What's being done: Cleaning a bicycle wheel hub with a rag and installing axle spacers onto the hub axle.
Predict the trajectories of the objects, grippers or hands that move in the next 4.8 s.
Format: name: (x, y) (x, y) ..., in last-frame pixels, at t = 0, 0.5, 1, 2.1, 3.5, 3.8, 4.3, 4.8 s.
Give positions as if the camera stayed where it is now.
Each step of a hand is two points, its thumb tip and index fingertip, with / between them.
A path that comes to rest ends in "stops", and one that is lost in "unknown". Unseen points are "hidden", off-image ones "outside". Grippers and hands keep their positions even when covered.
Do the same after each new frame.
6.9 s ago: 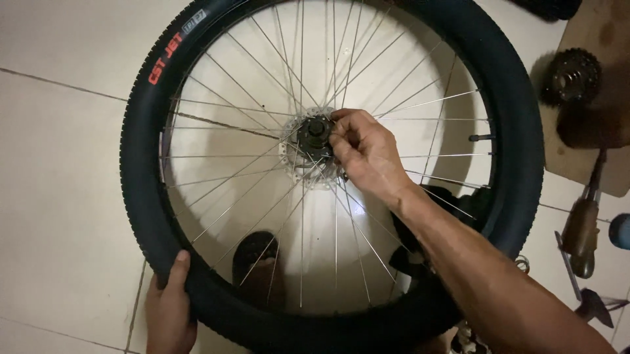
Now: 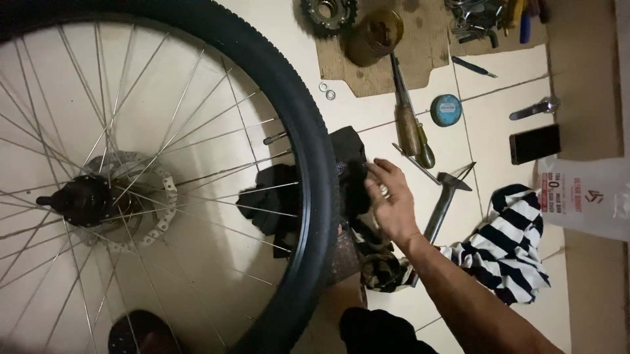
bicycle wheel with black tire: hidden hidden (115, 197) (85, 214) (89, 215) (85, 217) (89, 215) (93, 213)
small steel ball bearing: hidden (364, 168) (323, 152) (109, 193) (108, 195) (111, 196) (103, 200) (99, 199)
right hand: (367, 183)/(366, 165) (373, 175)/(365, 168) (343, 169)/(328, 153) (124, 200)/(112, 192) (129, 204)/(115, 194) (131, 208)/(116, 197) (123, 217)/(109, 199) (121, 217)/(110, 196)

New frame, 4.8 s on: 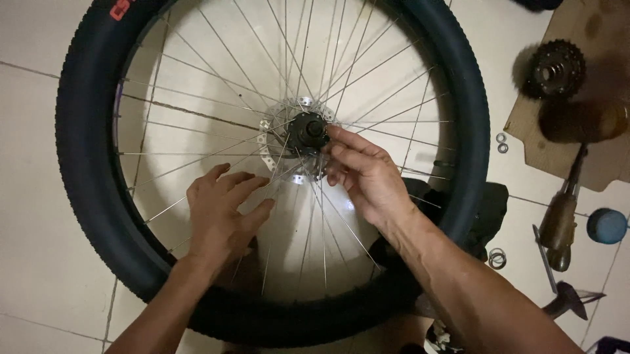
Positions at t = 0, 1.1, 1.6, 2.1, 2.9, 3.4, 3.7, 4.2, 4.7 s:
left hand: (273, 197)/(265, 179) (261, 209)/(265, 192) (276, 197)/(263, 173) (267, 200)/(254, 170) (266, 199)/(253, 165) stops
right hand: (336, 152)/(330, 130) (320, 166)/(327, 131) (312, 163)/(327, 125) (316, 157)/(330, 119) (319, 153)/(322, 113) (317, 158)/(324, 120) (319, 158)/(327, 120) (315, 168)/(323, 125) (311, 168)/(319, 126)

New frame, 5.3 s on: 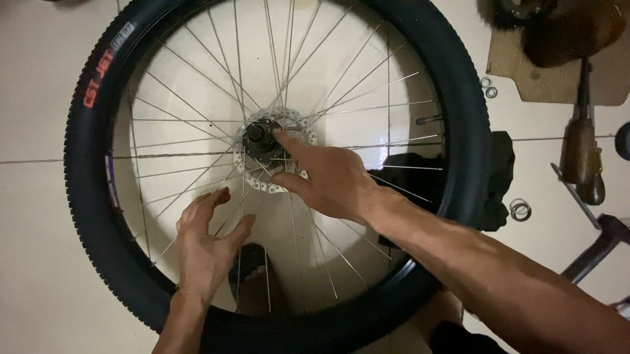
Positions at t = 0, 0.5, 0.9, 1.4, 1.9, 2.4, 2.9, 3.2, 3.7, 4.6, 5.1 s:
right hand: (275, 175)/(277, 128) (275, 178)/(279, 133) (276, 179)/(277, 135) (276, 178)/(279, 134) (302, 148)/(300, 109) (292, 165)/(285, 129) (287, 167)/(280, 128) (296, 156)/(287, 125) (312, 132)/(293, 117) (293, 174)/(287, 144) (287, 172)/(282, 141)

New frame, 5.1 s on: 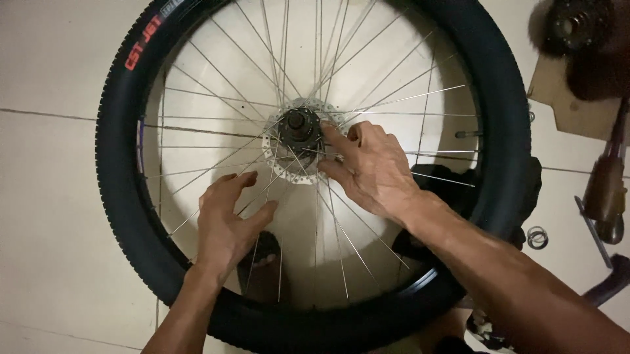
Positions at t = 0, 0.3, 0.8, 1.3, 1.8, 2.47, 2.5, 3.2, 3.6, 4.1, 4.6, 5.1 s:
right hand: (324, 164)/(324, 132) (336, 155)/(331, 127) (323, 135)/(324, 128) (321, 131)/(325, 125) (325, 136)/(328, 131) (315, 129)/(315, 126) (315, 129)/(315, 126) (314, 127)/(312, 128) (316, 131)/(308, 128) (322, 144)/(312, 122) (297, 163)/(307, 119) (297, 164)/(313, 120)

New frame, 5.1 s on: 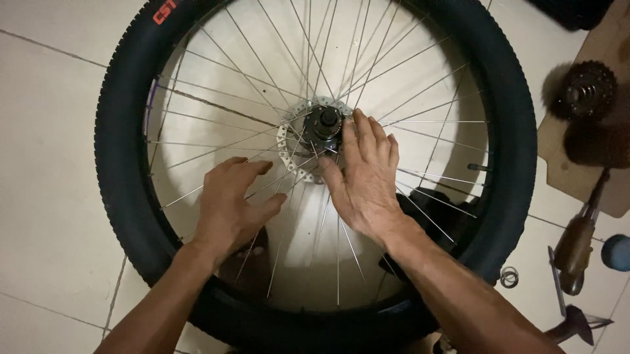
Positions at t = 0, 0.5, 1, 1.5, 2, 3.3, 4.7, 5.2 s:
bicycle wheel with black tire: (323, 129) (322, 128) (323, 128) (322, 131) (317, 129) (248, 144) (246, 150) (253, 149)
left hand: (282, 195)/(271, 164) (283, 193)/(271, 164) (281, 194)/(268, 166) (334, 262)/(319, 225) (295, 261)/(303, 227) (200, 244)/(205, 224) (197, 242)/(206, 225) (201, 240)/(208, 220)
right hand: (320, 163)/(344, 123) (323, 165)/(346, 122) (323, 166)/(343, 122) (393, 162)/(405, 124) (582, 168)/(589, 151) (360, 155)/(373, 124) (364, 111)/(361, 108) (364, 116)/(367, 117)

